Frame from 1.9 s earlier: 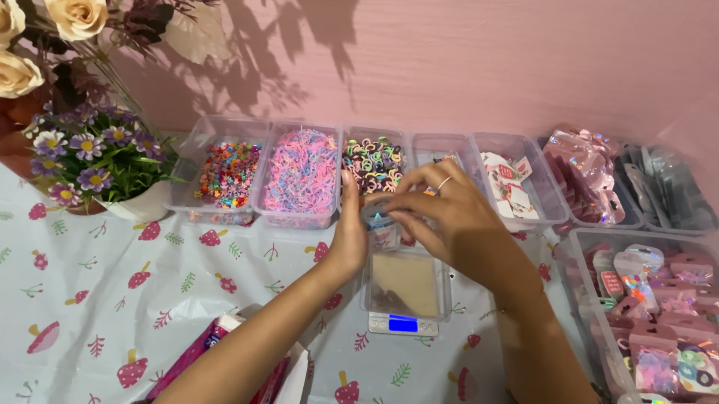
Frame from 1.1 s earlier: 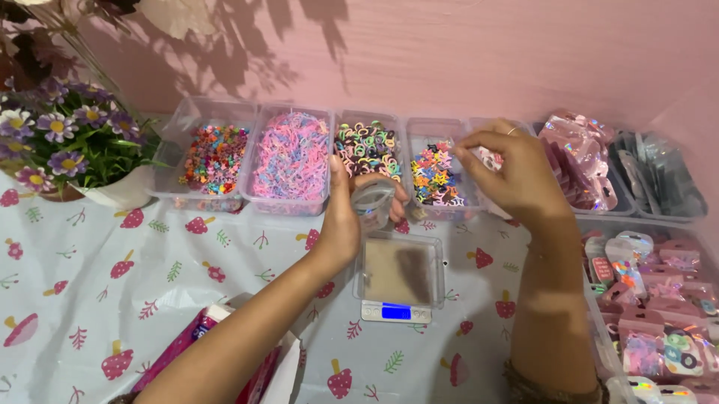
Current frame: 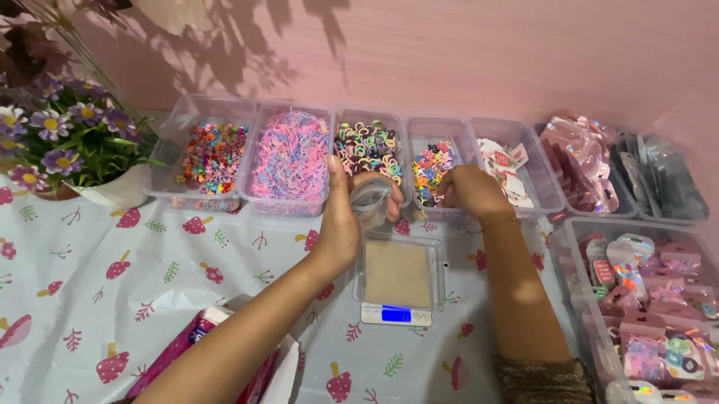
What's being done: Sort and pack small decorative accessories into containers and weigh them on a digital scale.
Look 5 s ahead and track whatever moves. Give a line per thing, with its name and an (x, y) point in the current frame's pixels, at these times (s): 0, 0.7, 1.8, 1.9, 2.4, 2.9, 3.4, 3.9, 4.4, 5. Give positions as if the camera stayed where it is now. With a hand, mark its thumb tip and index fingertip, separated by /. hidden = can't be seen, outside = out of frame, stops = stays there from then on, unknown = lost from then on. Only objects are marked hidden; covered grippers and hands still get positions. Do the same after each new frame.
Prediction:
clear holographic zip pouch: (370, 202) (372, 206) (382, 218) (384, 216) (374, 206) (373, 203) (368, 206) (366, 203) (371, 201) (386, 221)
dark pink star hair clip: hidden hidden hidden hidden hidden hidden hidden hidden (438, 137) (384, 200)
left hand: (330, 158)/(402, 190) (333, 162)/(403, 197) (348, 168)/(415, 211) (346, 167)/(419, 203) (336, 163)/(406, 202) (338, 165)/(405, 206) (330, 162)/(399, 202) (327, 158)/(397, 196) (331, 157)/(402, 196) (350, 155)/(423, 193)
right hand: (445, 204)/(440, 198) (451, 181)/(451, 182) (400, 197)/(384, 190) (409, 187)/(400, 178) (425, 155)/(423, 148) (431, 154)/(427, 147) (420, 160)/(417, 153) (422, 172)/(418, 169) (437, 141)/(435, 134) (393, 204)/(384, 191)

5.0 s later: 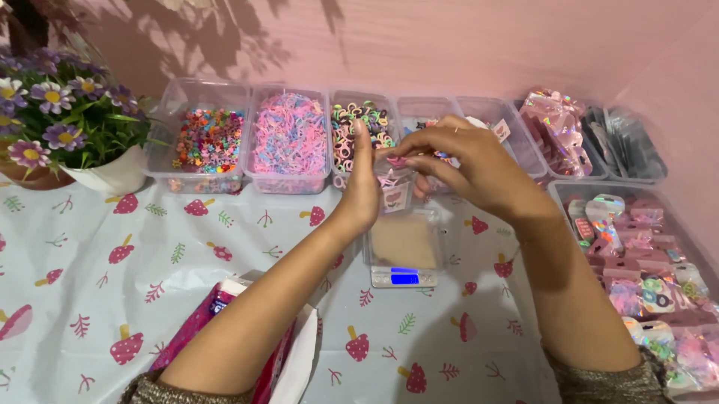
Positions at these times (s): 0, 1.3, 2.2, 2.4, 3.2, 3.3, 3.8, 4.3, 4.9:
clear holographic zip pouch: (394, 187) (396, 182) (453, 228) (453, 250) (443, 264) (447, 264) (441, 264) (562, 254) (715, 346)
dark pink star hair clip: (397, 163) (394, 186) hidden hidden hidden hidden hidden hidden hidden
left hand: (359, 124)/(426, 159) (356, 119)/(425, 161) (468, 242)/(459, 211) (451, 253)/(446, 244) (440, 261)/(438, 257) (438, 263)/(437, 256) (432, 269)/(428, 260) (420, 284)/(421, 271) (405, 287)/(410, 275)
right hand: (404, 166)/(396, 153) (406, 187)/(401, 169) (469, 241)/(473, 225) (451, 264)/(466, 239) (449, 267)/(452, 263) (449, 267)/(451, 263) (449, 261)/(446, 258) (580, 255)/(564, 248) outside

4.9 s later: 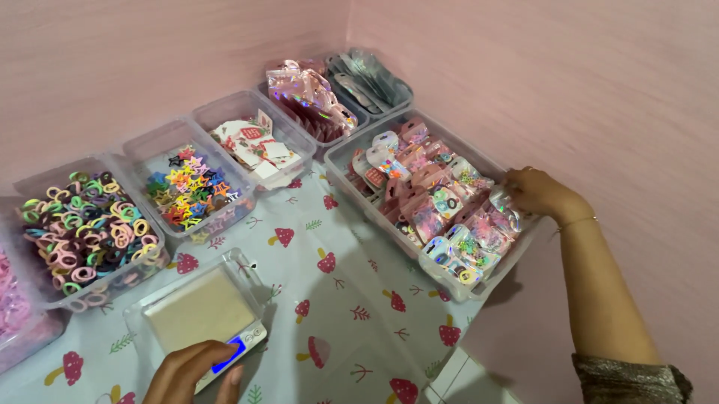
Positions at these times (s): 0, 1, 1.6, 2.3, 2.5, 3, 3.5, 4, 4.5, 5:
clear holographic zip pouch: hidden hidden hidden (159, 166) (140, 193) (117, 191) (102, 205) (71, 173) (92, 177) (85, 178)
left hand: (234, 364)/(234, 346) (241, 362)/(245, 349) (235, 355)/(241, 344) outside/(124, 123) outside/(155, 131) outside/(149, 144) outside/(149, 156) outside/(127, 157) outside/(137, 157) outside/(131, 160)
right hand: (521, 198)/(503, 191) (374, 123)/(361, 106) (346, 98)/(358, 101) (212, 168)/(203, 132) (181, 195)/(181, 166) (135, 192)/(119, 179) (111, 185)/(105, 183) (177, 117)/(169, 112) (269, 143)/(256, 135) (280, 170)/(286, 152)

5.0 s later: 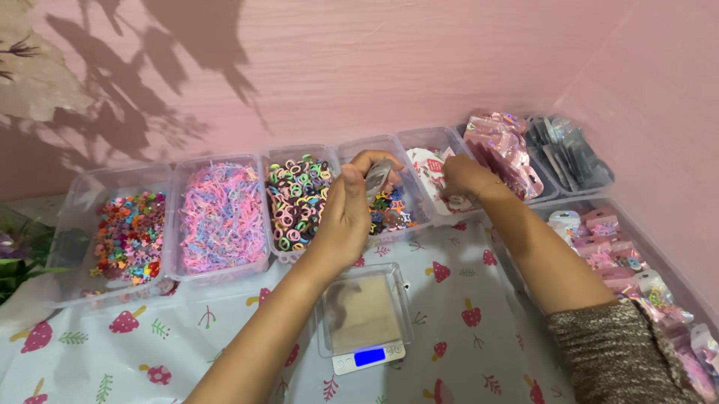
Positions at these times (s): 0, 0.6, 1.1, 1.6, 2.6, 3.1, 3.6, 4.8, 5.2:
clear holographic zip pouch: (377, 177) (376, 173) (375, 180) (380, 183) (305, 173) (185, 230) (8, 255) outside outside
small white and pink printed card: hidden (456, 163) (408, 144) (376, 156) hidden hidden hidden hidden hidden
left hand: (340, 164)/(399, 171) (337, 160)/(399, 163) (321, 151)/(400, 157) (336, 142)/(392, 148) (238, 168)/(340, 163) (134, 232)/(201, 220) outside/(62, 219) outside/(12, 240) outside/(13, 239)
right hand: (439, 198)/(449, 184) (458, 170)/(457, 156) (400, 143)/(411, 110) (386, 146)/(384, 123) (300, 195)/(297, 183) (207, 247)/(186, 240) (127, 208)/(101, 202) (137, 216)/(138, 200) (141, 210)/(143, 196)

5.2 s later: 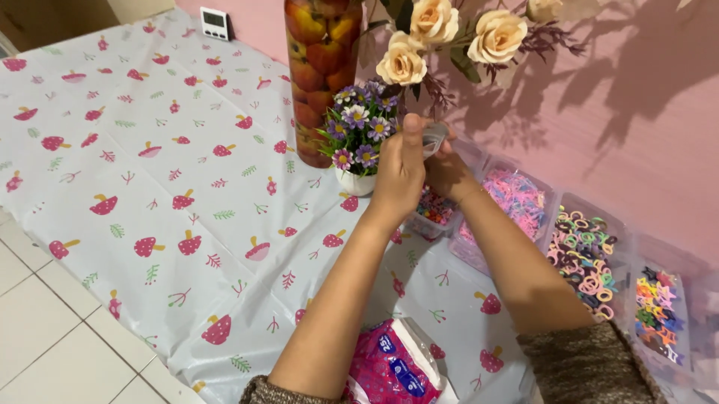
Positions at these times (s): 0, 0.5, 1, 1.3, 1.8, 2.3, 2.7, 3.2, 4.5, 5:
clear holographic zip pouch: (433, 138) (432, 138) (430, 137) (420, 142) (434, 158) (437, 160) (439, 160) (432, 157) (427, 139) (415, 146)
tiny peach hair clip: hidden hidden hidden (466, 104) hidden hidden hidden hidden hidden (413, 161)
left hand: (407, 119)/(451, 152) (407, 116)/(451, 153) (401, 114)/(455, 148) (385, 107)/(447, 132) (414, 118)/(456, 122) (421, 119)/(468, 132) (418, 119)/(465, 130) (405, 118)/(448, 118) (397, 112)/(450, 135) (374, 105)/(446, 127)
right hand: (415, 164)/(419, 156) (411, 170)/(417, 147) (420, 163)/(432, 133) (464, 115)/(464, 100) (445, 151)/(432, 139) (461, 154)/(436, 145) (454, 155)/(433, 145) (445, 162)/(431, 141) (458, 127)/(451, 122) (411, 176)/(405, 180)

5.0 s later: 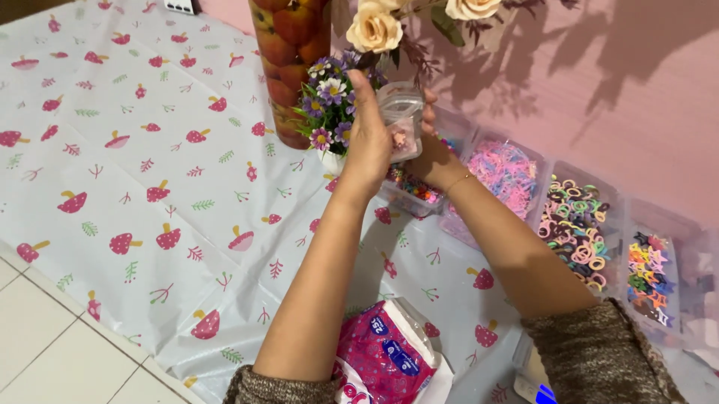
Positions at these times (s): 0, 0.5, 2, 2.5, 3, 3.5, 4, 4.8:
clear holographic zip pouch: (401, 122) (403, 123) (404, 125) (405, 123) (406, 122) (407, 121) (413, 129) (420, 133)
tiny peach hair clip: (399, 139) (400, 138) (402, 139) (402, 139) (403, 139) (403, 139) (413, 146) (418, 151)
tiny yellow hair clip: hidden hidden hidden hidden hidden (458, 85) (414, 137) (421, 140)
left hand: (351, 79)/(433, 100) (355, 79)/(435, 99) (356, 77)/(431, 100) (357, 74)/(435, 98) (359, 73)/(438, 98) (361, 81)/(437, 104) (361, 87)/(397, 83) (371, 87)/(408, 85)
right hand: (400, 154)/(394, 158) (407, 157)/(406, 157) (400, 182)/(401, 184) (392, 172)/(393, 166) (390, 170)/(389, 177) (455, 97)/(459, 88) (436, 103)/(418, 85) (430, 102)/(431, 96)

